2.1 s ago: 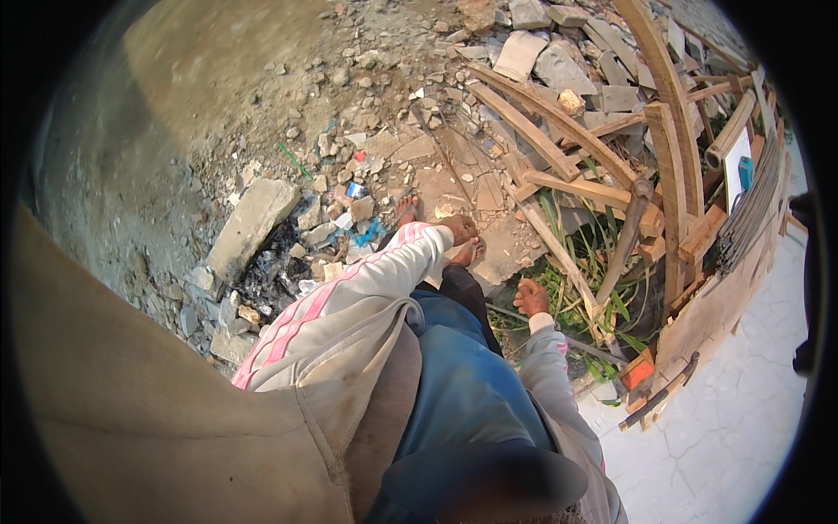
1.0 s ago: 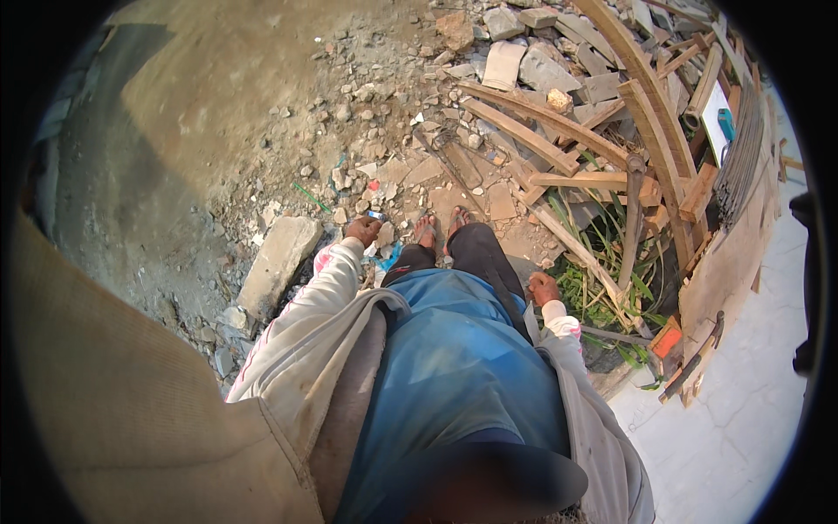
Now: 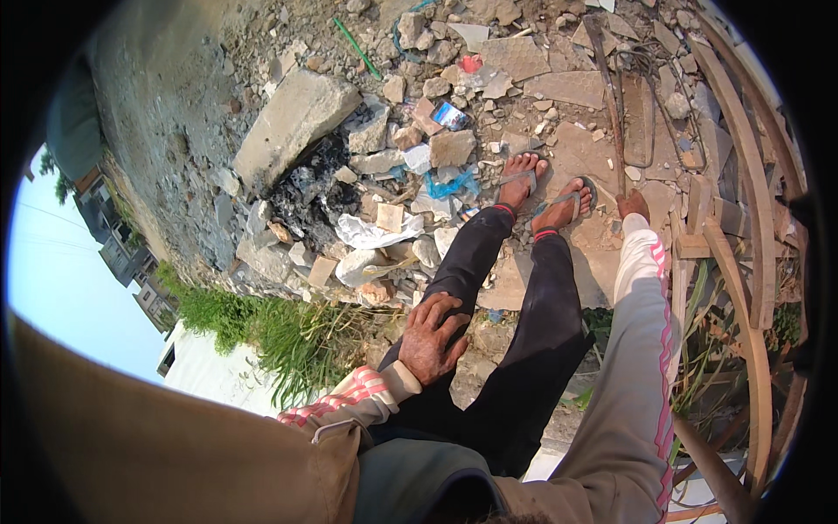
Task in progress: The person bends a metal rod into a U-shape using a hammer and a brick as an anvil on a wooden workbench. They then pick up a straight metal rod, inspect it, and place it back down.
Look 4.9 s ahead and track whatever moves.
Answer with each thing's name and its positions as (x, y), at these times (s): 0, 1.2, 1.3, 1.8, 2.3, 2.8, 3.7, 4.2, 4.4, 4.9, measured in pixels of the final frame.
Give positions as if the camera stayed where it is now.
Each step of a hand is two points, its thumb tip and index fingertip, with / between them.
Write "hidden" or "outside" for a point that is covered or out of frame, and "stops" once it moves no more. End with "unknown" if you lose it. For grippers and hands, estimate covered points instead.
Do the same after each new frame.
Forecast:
rusty metal bending bar: (613, 115) (657, 338) (643, 426) outside outside outside outside stops
left hand: (466, 337)/(467, 317) (447, 218)/(444, 202) (464, 223)/(460, 205) (716, 312)/(715, 248) outside/(677, 519) unknown
right hand: (619, 194)/(630, 191) (567, 432)/(581, 425) (549, 471)/(565, 466) outside outside outside outside outside outside outside

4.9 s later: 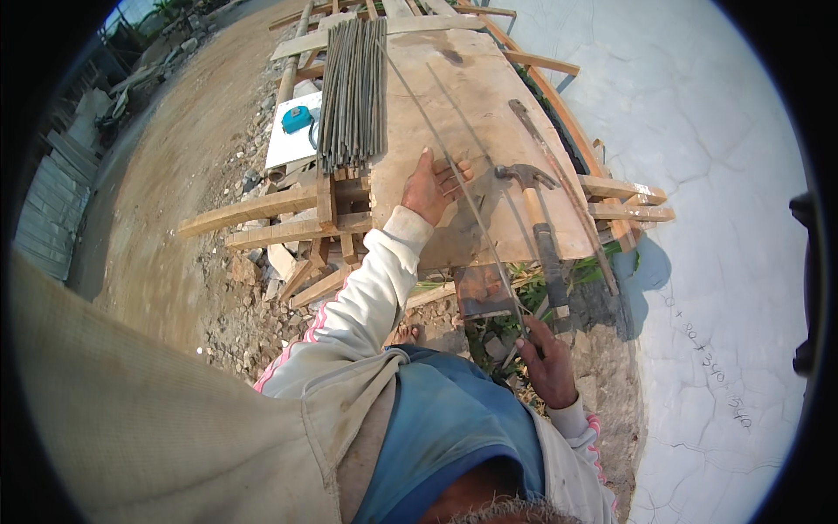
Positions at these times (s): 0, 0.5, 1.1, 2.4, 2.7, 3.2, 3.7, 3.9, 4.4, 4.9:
thin straight metal rod: (458, 178) (437, 180) (448, 214) (469, 234) (471, 240) (473, 249) (471, 254) (471, 255) (465, 242) (462, 242)
left hand: (427, 150)/(459, 160) (404, 161)/(440, 166) (407, 184)/(441, 192) (412, 189)/(447, 198) (404, 186)/(444, 195) (407, 189)/(446, 199) (402, 189)/(443, 198) (404, 189)/(445, 198) (412, 189)/(453, 201) (436, 207)/(454, 210)
right hand: (522, 344)/(525, 321) (547, 364)/(543, 346) (548, 366)/(548, 345) (572, 389)/(570, 395) (571, 385)/(571, 394) (566, 392)/(559, 396) (563, 394)/(556, 398) (568, 390)/(554, 393) (575, 359)/(552, 367) (563, 373)/(535, 382)

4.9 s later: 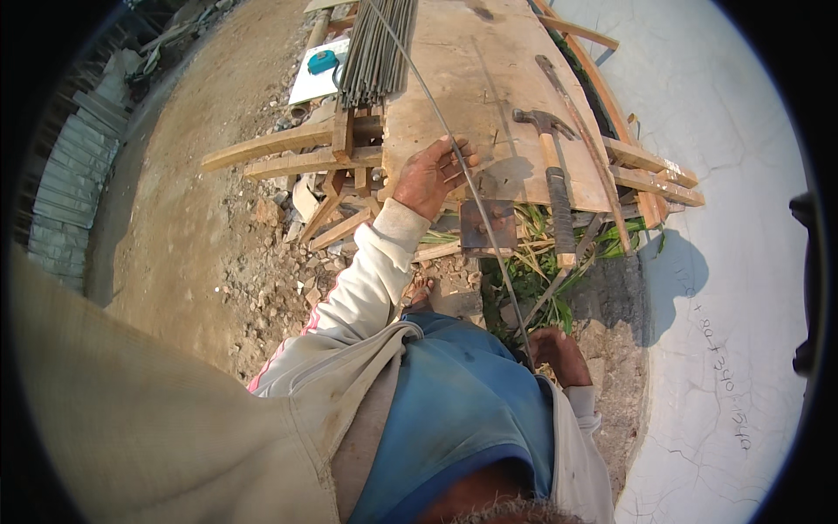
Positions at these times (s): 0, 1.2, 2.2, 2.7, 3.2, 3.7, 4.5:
thin straight metal rod: (465, 170) (288, 222) (325, 213) (333, 225) (259, 244) (226, 298) (223, 303)
left hand: (442, 135)/(463, 143) (267, 233)/(277, 223) (318, 207)/(332, 201) (324, 218)/(342, 211) (259, 245)/(274, 234) (222, 298)/(231, 284) (221, 301)/(231, 287)
right hand: (565, 332)/(535, 338) (439, 279)/(442, 294) (451, 304)/(459, 282) (416, 336)/(426, 328) (368, 307)/(377, 308) (346, 306)/(344, 298) (357, 294)/(351, 289)

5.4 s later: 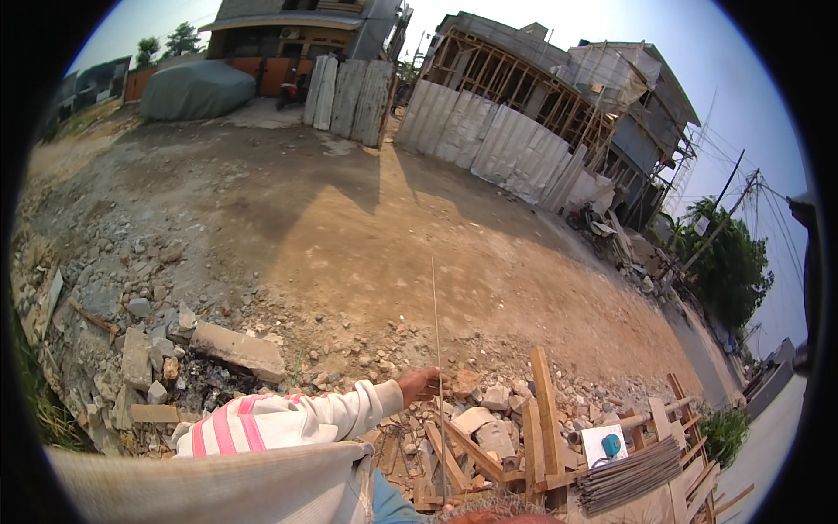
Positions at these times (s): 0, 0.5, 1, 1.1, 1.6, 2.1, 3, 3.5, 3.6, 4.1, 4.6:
thin straight metal rod: (440, 383) (453, 412) (466, 432) (467, 433) (470, 435) (471, 435) (479, 439) (481, 438) (482, 438) (483, 441) (486, 444)
left hand: (436, 370)/(447, 380) (448, 376)/(459, 389) (465, 387)/(474, 406) (467, 388)/(476, 408) (471, 392)/(479, 410) (475, 392)/(484, 412) (487, 400)/(491, 421) (487, 400)/(492, 421) (487, 400)/(492, 420) (490, 402)/(495, 424) (495, 405)/(500, 428)
right hand: (442, 507)/(444, 499) (452, 521)/(441, 517) outside outside outside outside outside outside outside outside outside

